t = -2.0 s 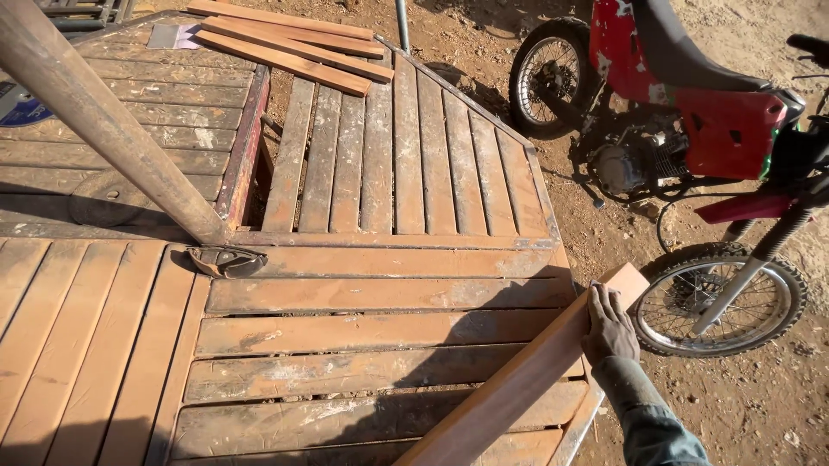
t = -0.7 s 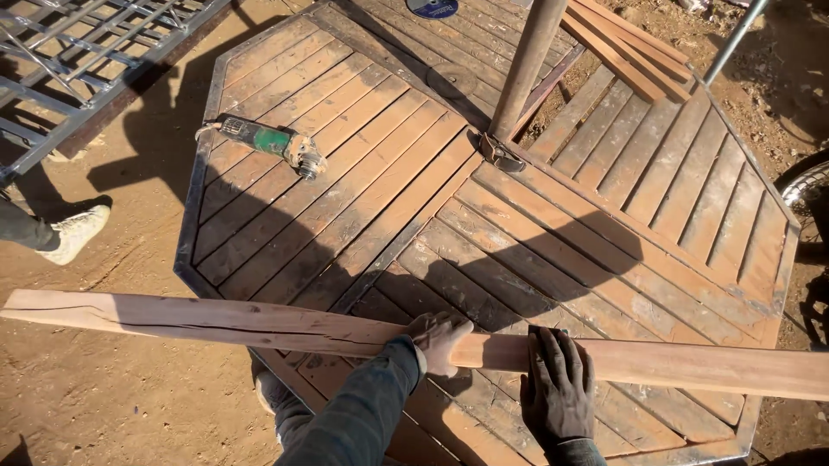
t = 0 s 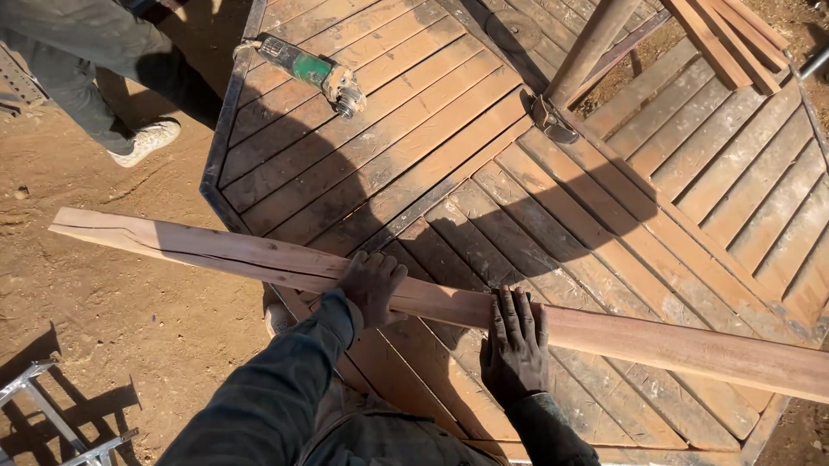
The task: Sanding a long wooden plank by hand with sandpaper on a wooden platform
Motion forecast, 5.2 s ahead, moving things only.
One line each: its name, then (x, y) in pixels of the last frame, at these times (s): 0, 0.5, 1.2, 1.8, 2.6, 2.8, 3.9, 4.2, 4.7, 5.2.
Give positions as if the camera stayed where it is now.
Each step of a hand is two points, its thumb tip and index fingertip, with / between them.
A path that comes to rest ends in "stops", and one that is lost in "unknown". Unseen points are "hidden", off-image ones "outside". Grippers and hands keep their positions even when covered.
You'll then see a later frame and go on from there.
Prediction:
long cracked wooden plank: (464, 308) (440, 302) (467, 309) (445, 301) (440, 300) (436, 299) (444, 306) (421, 296) stops
teal-backed sandpaper piece: (513, 298) (475, 289) (437, 284) (479, 290) (463, 282) (463, 280) (425, 304) (311, 294) (324, 278) (329, 280)
left hand: (405, 320)/(400, 273) (405, 321)/(398, 273) (403, 318)/(401, 273) (401, 319)/(401, 275) (404, 320)/(398, 277) (403, 317)/(401, 276) (422, 309)/(422, 282) (335, 310)/(306, 277) (363, 298)/(334, 259) (324, 298)/(332, 259)
right hand: (486, 336)/(494, 295) (454, 337)/(457, 292) (431, 332)/(422, 290) (490, 342)/(466, 299) (461, 341)/(442, 289) (454, 339)/(446, 285) (445, 323)/(455, 262) (435, 324)/(441, 274) (427, 317)/(436, 272) (427, 319)/(442, 269)

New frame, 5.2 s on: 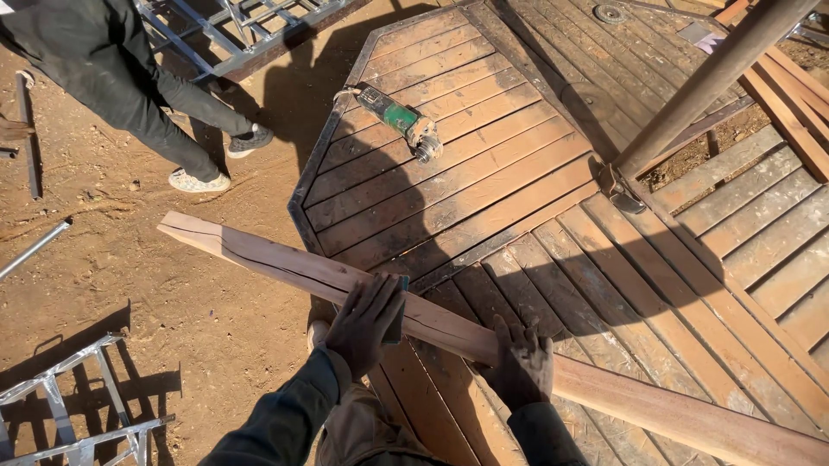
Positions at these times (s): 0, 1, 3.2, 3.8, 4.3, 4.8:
long cracked wooden plank: (479, 343) (475, 339) (352, 282) (458, 333) (487, 347) (505, 353)
teal-backed sandpaper piece: (394, 308) (274, 255) (273, 239) (352, 246) (407, 285) (479, 329)
left hand: (386, 324)/(401, 289) (298, 252)/(281, 242) (288, 243)/(257, 229) (374, 266)/(345, 235) (416, 317)/(413, 274) (493, 381)/(482, 318)

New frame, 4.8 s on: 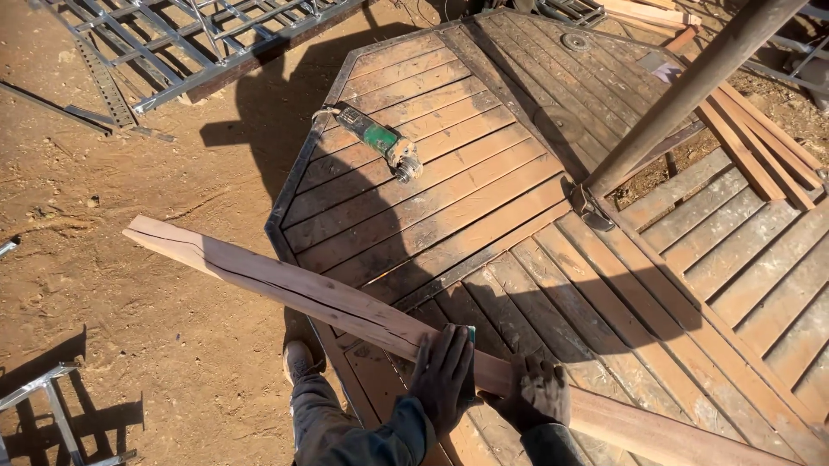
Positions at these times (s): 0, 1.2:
teal-backed sandpaper piece: (465, 349) (448, 371)
left hand: (479, 401)/(468, 339) (432, 364)/(453, 328)
right hand: (483, 393)/(515, 358) (426, 412)/(459, 337)

